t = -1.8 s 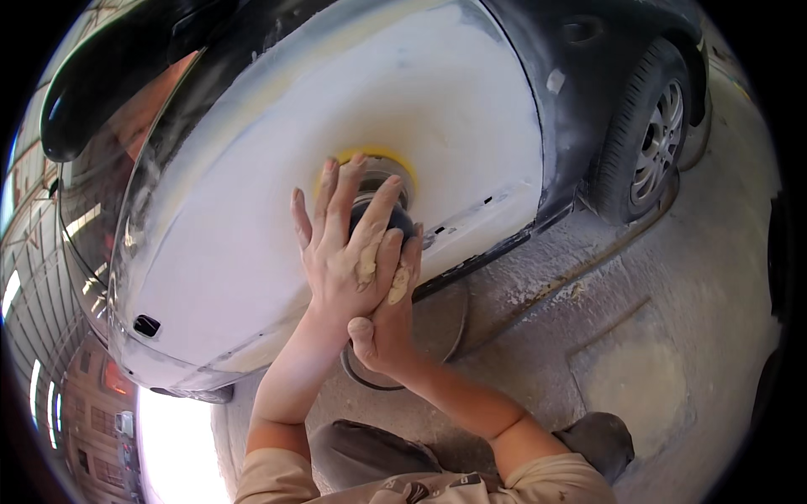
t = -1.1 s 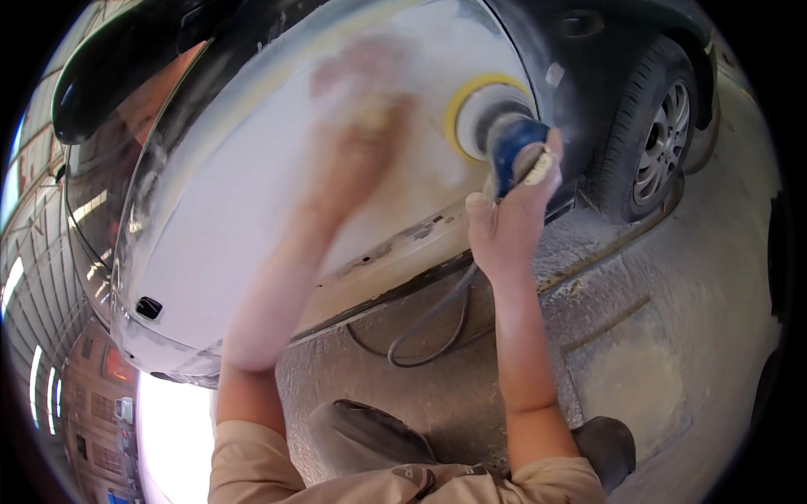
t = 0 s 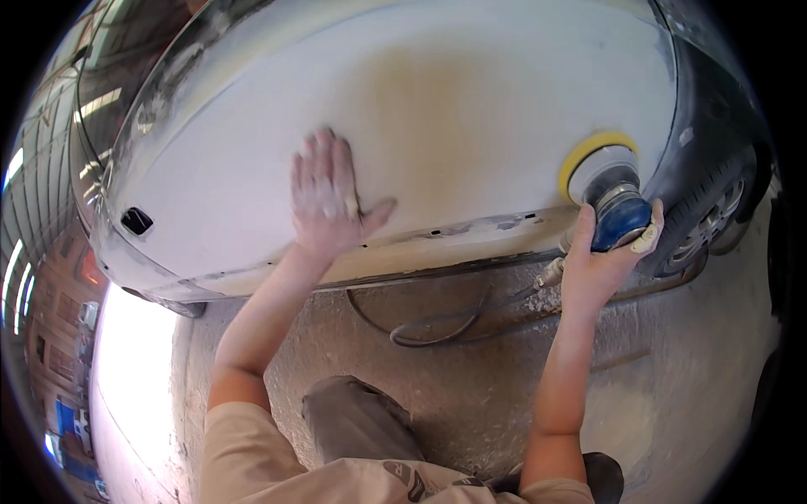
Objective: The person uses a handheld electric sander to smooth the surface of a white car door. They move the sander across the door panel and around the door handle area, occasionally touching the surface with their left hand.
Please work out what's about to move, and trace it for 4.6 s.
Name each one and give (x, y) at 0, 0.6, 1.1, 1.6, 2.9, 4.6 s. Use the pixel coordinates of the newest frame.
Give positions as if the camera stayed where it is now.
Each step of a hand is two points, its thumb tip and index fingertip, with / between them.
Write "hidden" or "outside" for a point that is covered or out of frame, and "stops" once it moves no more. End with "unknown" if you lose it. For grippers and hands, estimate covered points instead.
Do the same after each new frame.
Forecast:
blue orbital sander with yellow pad: (609, 193) (606, 199) (590, 196) (594, 205) (565, 202) (494, 159)
left hand: (387, 195)/(337, 137) (308, 119)/(224, 76) (334, 226)/(290, 188) (301, 211)/(232, 186) (270, 186)/(202, 151) (294, 236)/(251, 190)
right hand: (589, 206)/(656, 200) (590, 210)/(654, 208) (576, 207)/(642, 201) (578, 214)/(644, 212) (548, 206)/(619, 211) (439, 185)/(533, 156)

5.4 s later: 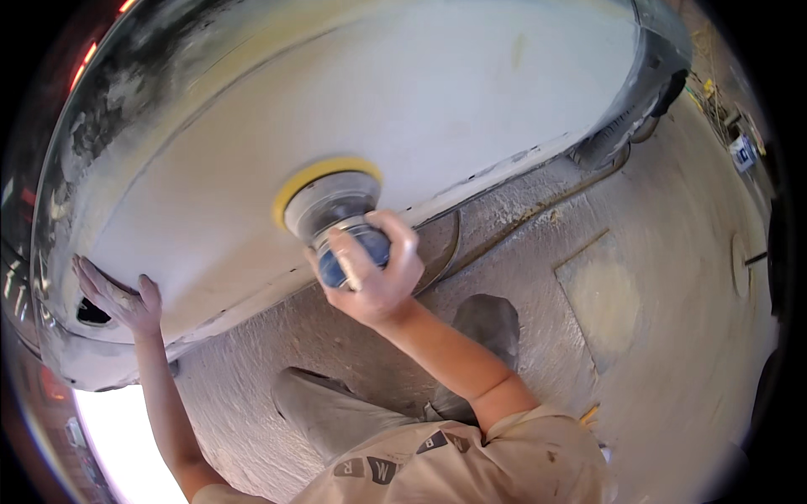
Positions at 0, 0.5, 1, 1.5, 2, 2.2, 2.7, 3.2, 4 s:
blue orbital sander with yellow pad: (337, 220) (301, 254) (227, 283) (197, 295) (192, 292) (150, 235) (126, 237) (176, 224) (379, 195)
left hand: (141, 269)/(82, 257) (134, 277)/(109, 274) (137, 276)/(135, 275) (139, 277)/(137, 278) (137, 280)/(140, 293) (138, 280)/(139, 290) (145, 280)/(142, 293) (138, 279)/(139, 289) (126, 276)/(134, 281)
right hand: (331, 246)/(347, 222) (297, 262)/(330, 246) (227, 291)/(240, 281) (200, 304)/(199, 296) (195, 303)/(194, 290) (157, 254)/(152, 228) (134, 256)/(127, 225) (182, 247)/(186, 218) (346, 208)/(405, 194)

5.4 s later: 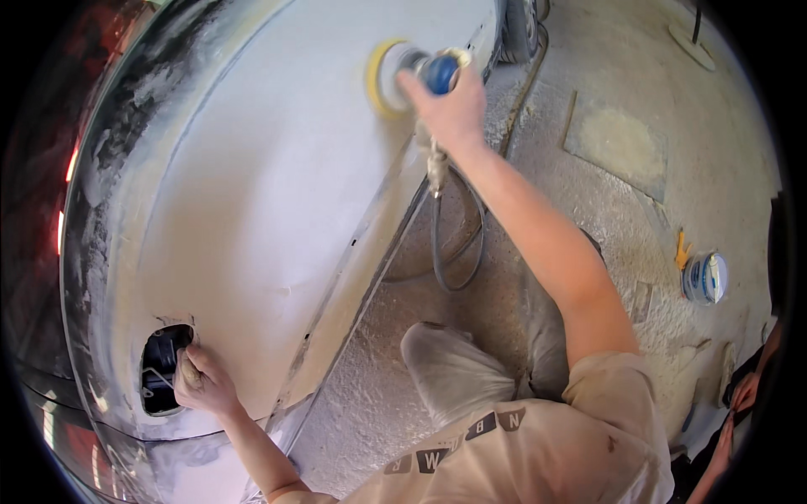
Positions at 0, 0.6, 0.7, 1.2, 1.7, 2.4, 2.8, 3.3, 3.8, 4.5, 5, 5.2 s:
blue orbital sander with yellow pad: (415, 76) (409, 89) (366, 150) (356, 156) (342, 180) (372, 113) (297, 208) (272, 212) (257, 166) (304, 236) (320, 225) (307, 122)
right hand: (396, 88)/(432, 75) (391, 102)/(428, 74) (361, 166)/(388, 116) (353, 176)/(379, 122) (342, 193)/(361, 142) (340, 140)/(383, 104) (300, 236)/(304, 189) (271, 245)/(280, 190) (259, 196)/(267, 134) (300, 247)/(303, 196) (317, 231)/(332, 186) (297, 152)/(330, 96)

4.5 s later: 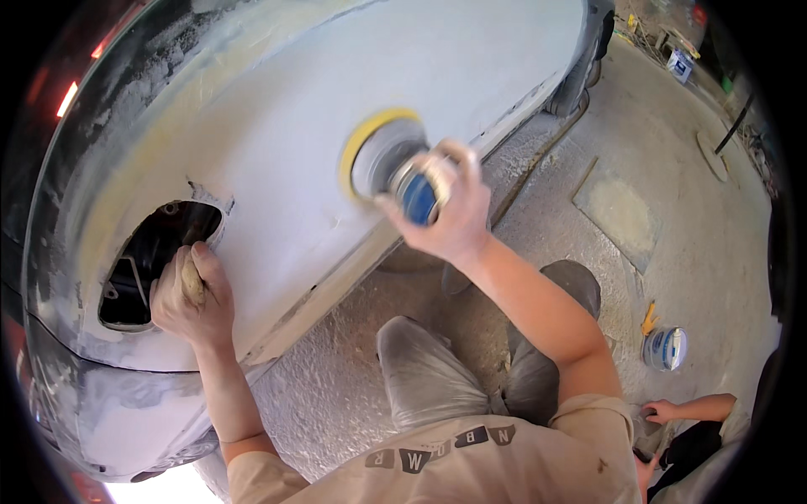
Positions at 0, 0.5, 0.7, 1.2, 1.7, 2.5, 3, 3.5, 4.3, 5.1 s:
blue orbital sander with yellow pad: (397, 169) (406, 168) (438, 74) (441, 70) (470, 60) (471, 101) (499, 94) (442, 104) (348, 175) (313, 66)
left hand: (192, 241)/(193, 250) (195, 239)/(199, 258) (187, 246)/(193, 267) (180, 251)/(191, 273) (180, 248)/(191, 274) (176, 253)/(185, 282) (171, 253)/(184, 281) (174, 253)/(187, 281) (193, 241)/(201, 262) (198, 237)/(204, 256)
right hand: (382, 179)/(422, 130) (397, 173)/(437, 137) (417, 94)/(466, 66) (415, 89)/(468, 64) (443, 77)/(490, 61) (461, 109)/(498, 96) (483, 96)/(512, 94) (423, 121)/(471, 92) (334, 198)/(366, 145) (290, 118)/(325, 41)

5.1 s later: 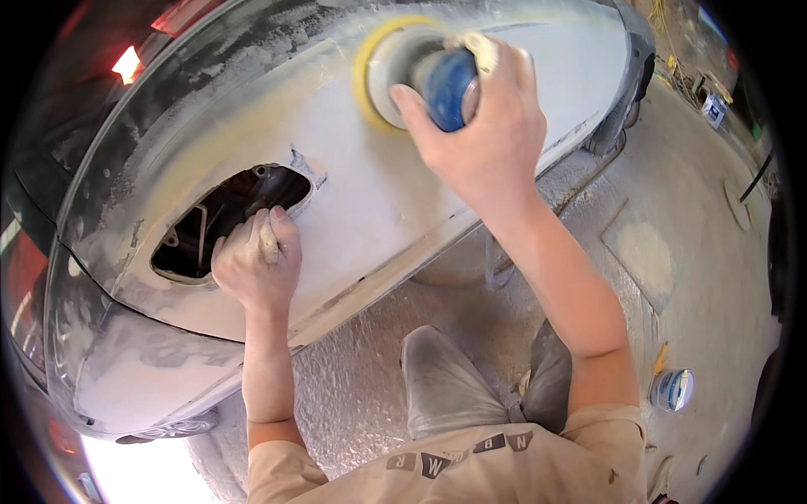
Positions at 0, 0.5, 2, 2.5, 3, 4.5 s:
blue orbital sander with yellow pad: (422, 81) (433, 74) hidden (450, 156) (454, 170) (469, 175)
left hand: (272, 207)/(273, 227) (273, 209)/(273, 235) (244, 194)/(240, 201) (245, 205)/(245, 215) (258, 211)/(260, 229) (231, 227)/(234, 254)
right hand: (393, 118)/(437, 63) (408, 106)/(460, 60) (470, 120)/(506, 87) (431, 150)/(464, 122) (445, 185)/(484, 153) (456, 193)/(482, 160)

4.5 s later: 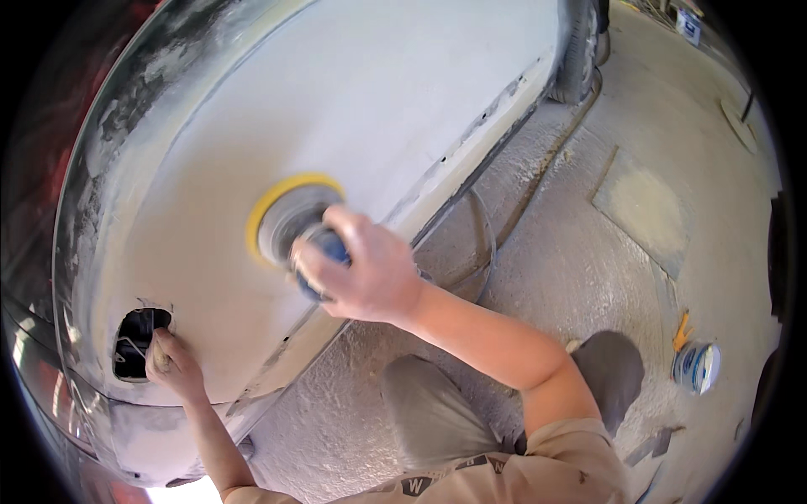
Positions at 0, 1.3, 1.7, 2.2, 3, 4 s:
blue orbital sander with yellow pad: (306, 237) (509, 75) (514, 82) (504, 80) (482, 94) (452, 131)
left hand: (158, 329)/(172, 344) (318, 103)/(269, 31) (440, 102)/(428, 35) (377, 93)/(339, 11) (321, 162)/(260, 106) (333, 224)/(262, 202)
right hand: (305, 258)/(309, 218) (497, 75)/(529, 66) (501, 81)/(532, 73) (494, 78)/(525, 71) (476, 93)/(511, 80) (436, 141)/(476, 110)

